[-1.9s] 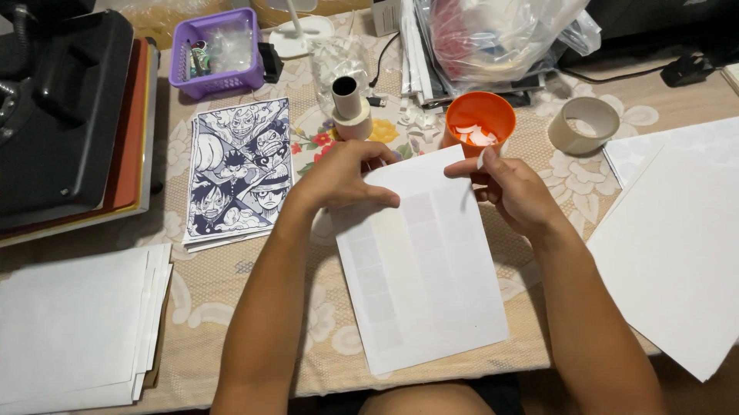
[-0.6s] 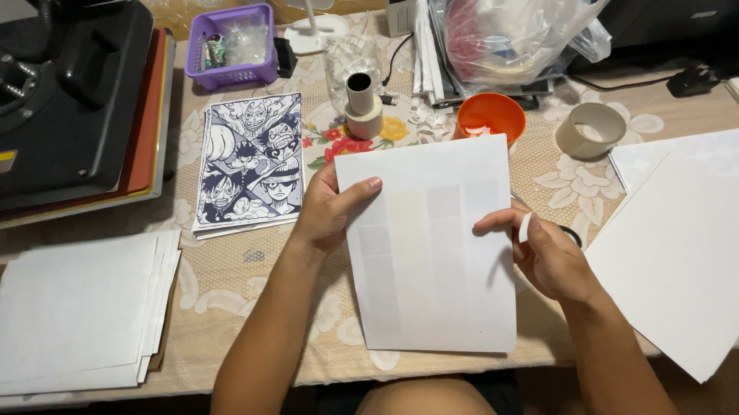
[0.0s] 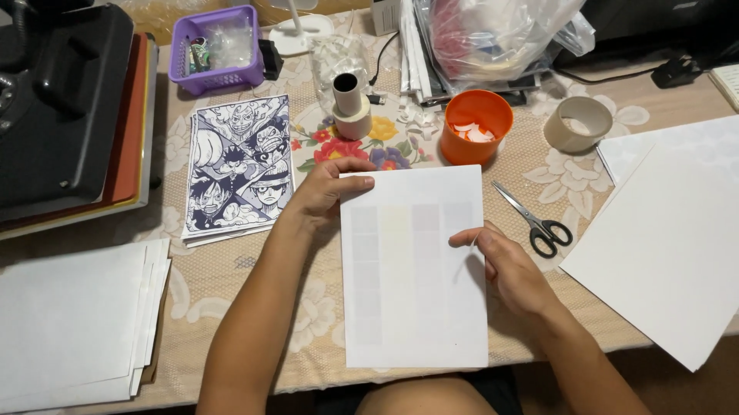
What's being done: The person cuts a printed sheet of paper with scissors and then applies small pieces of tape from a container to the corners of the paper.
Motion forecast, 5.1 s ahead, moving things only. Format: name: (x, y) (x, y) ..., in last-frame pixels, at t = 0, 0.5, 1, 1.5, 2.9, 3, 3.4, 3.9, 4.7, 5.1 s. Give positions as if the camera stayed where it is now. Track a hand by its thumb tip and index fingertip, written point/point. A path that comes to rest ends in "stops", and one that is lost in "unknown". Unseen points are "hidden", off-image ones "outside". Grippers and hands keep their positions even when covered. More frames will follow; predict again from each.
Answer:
small white tape strip: (475, 242) (470, 237) (474, 151) (441, 156) (446, 157) (445, 158) (443, 155) (442, 160) (446, 162) (449, 160)
right hand: (491, 242)/(460, 249) (487, 230)/(462, 229) (487, 143)/(480, 133) (444, 148)/(434, 144) (449, 148)/(431, 139) (449, 150)/(431, 139) (448, 156)/(435, 146) (445, 166)/(435, 148) (450, 164)/(441, 150) (452, 164)/(444, 150)

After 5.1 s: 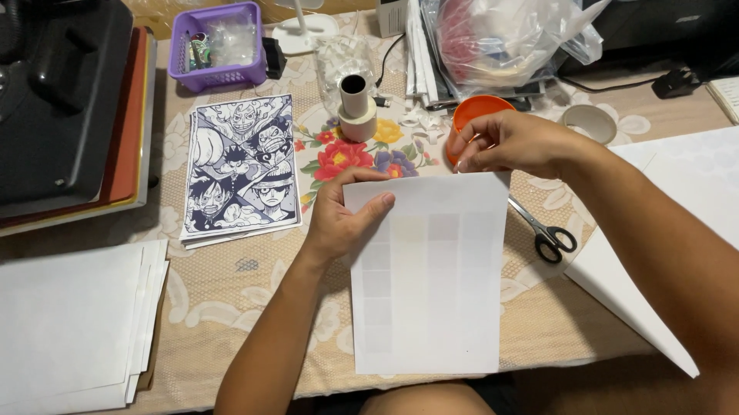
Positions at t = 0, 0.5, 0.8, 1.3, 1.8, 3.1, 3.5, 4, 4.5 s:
white sheet with faint printed color grid: (426, 273) (426, 274) (424, 276) (424, 276) (424, 274) (415, 268) (416, 265) (394, 232) (359, 176)
left hand: (392, 196)/(388, 174) (391, 194)/(386, 174) (388, 193)/(383, 173) (387, 193)/(383, 173) (387, 192)/(383, 172) (375, 186)/(367, 168) (370, 179)/(365, 168) (334, 163)/(331, 156) (239, 160)/(237, 161)
right hand: (461, 171)/(452, 157) (464, 173)/(452, 157) (462, 171)/(449, 156) (465, 170)/(449, 156) (460, 154)/(445, 146) (446, 181)/(432, 144) (445, 171)/(437, 138) (452, 174)/(450, 150) (466, 213)/(465, 187)

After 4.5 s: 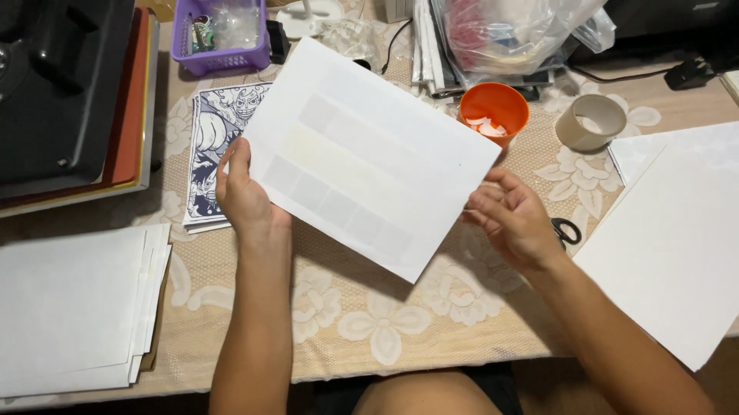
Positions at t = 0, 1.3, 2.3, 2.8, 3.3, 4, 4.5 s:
white sheet with faint printed color grid: (364, 159) (408, 272) (406, 272) (410, 276) stops
left hand: (243, 142)/(241, 143) (352, 198)/(347, 186) (349, 197)/(344, 183) (350, 191)/(335, 174) (382, 189)/(374, 173) (436, 161)/(438, 152) (434, 168)/(440, 165)
right hand: (471, 200)/(470, 174) (410, 182)/(392, 177) (494, 131)/(487, 126) (487, 120)/(476, 112) (480, 122)/(480, 101) (480, 132)/(496, 96) (463, 162)/(462, 156)

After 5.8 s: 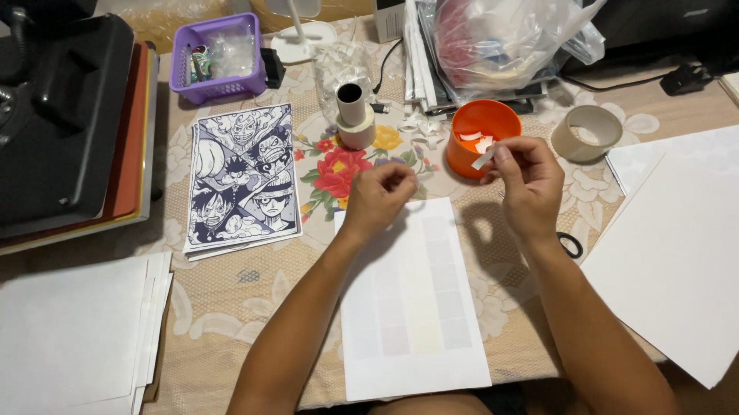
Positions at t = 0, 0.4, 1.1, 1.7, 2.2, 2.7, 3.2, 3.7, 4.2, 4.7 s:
small white tape strip: (483, 159) (463, 197) (475, 179) (433, 188) (428, 189) (431, 189) (437, 185) (432, 200) hidden hidden
left hand: (415, 183)/(418, 183) (402, 123)/(407, 126) (406, 244)/(403, 206) (419, 232)/(420, 202) (416, 226)/(418, 198) (423, 213)/(422, 204) (422, 211)/(421, 201) (423, 212)/(421, 202) (404, 213)/(398, 201) (373, 218)/(374, 206)
right hand: (499, 152)/(494, 152) (488, 181)/(461, 198) (483, 176)/(447, 194) (434, 178)/(430, 173) (433, 186)/(428, 181) (436, 187)/(429, 178) (443, 179)/(433, 168) (438, 207)/(427, 175) (438, 201)/(430, 173) (479, 139)/(472, 127)

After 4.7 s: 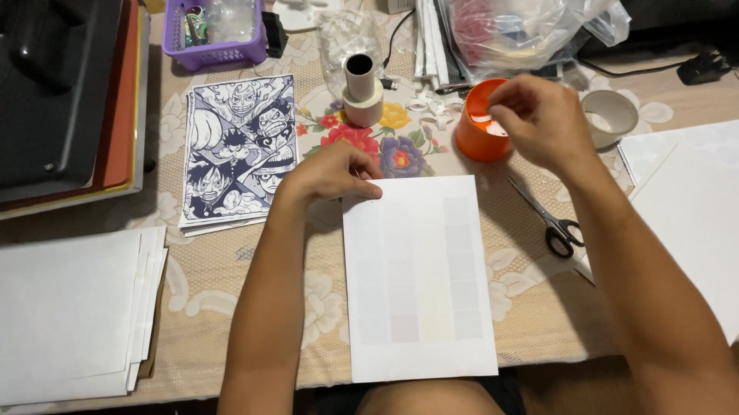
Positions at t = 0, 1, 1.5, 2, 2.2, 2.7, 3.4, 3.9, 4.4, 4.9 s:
small white tape strip: hidden hidden (479, 110) (467, 153) (475, 155) (469, 158) (469, 170) (469, 170) (469, 169) (498, 154)
left hand: (380, 196)/(381, 183) (372, 201)/(378, 186) (374, 199)/(375, 184) (466, 186)/(467, 166) (474, 186)/(476, 160) (464, 168)/(468, 159) (461, 172)/(470, 171) (462, 171)/(470, 169) (461, 167)/(468, 170) (445, 165)/(443, 168)
right hand: (494, 116)/(488, 103) (490, 130)/(492, 125) (492, 99)/(491, 89) (463, 154)/(474, 159) (470, 160)/(480, 164) (470, 168)/(469, 162) (471, 172)/(470, 168) (467, 175)/(469, 168) (462, 174)/(469, 165) (512, 142)/(504, 143)

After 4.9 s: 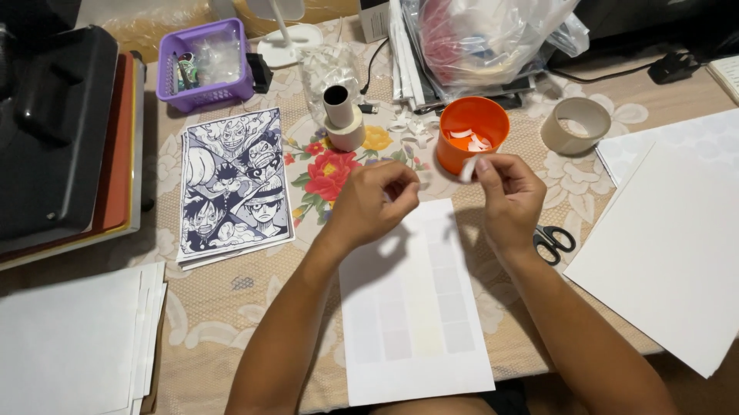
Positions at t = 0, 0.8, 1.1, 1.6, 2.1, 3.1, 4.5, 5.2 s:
small white tape strip: (468, 169) (443, 180) (437, 181) (417, 194) (408, 199) (407, 201) (373, 190) (369, 189)
left hand: (418, 184)/(417, 188) (395, 185)/(396, 174) (378, 264)/(371, 210) (380, 270)/(369, 213) (380, 273)/(370, 214) (385, 253)/(377, 203) (346, 208)/(355, 210) (344, 208)/(353, 212)
right hand: (480, 158)/(473, 159) (450, 171)/(451, 197) (444, 173)/(450, 196) (427, 184)/(446, 200) (417, 188)/(443, 206) (415, 191)/(427, 201) (371, 182)/(373, 191) (371, 186)/(373, 196)

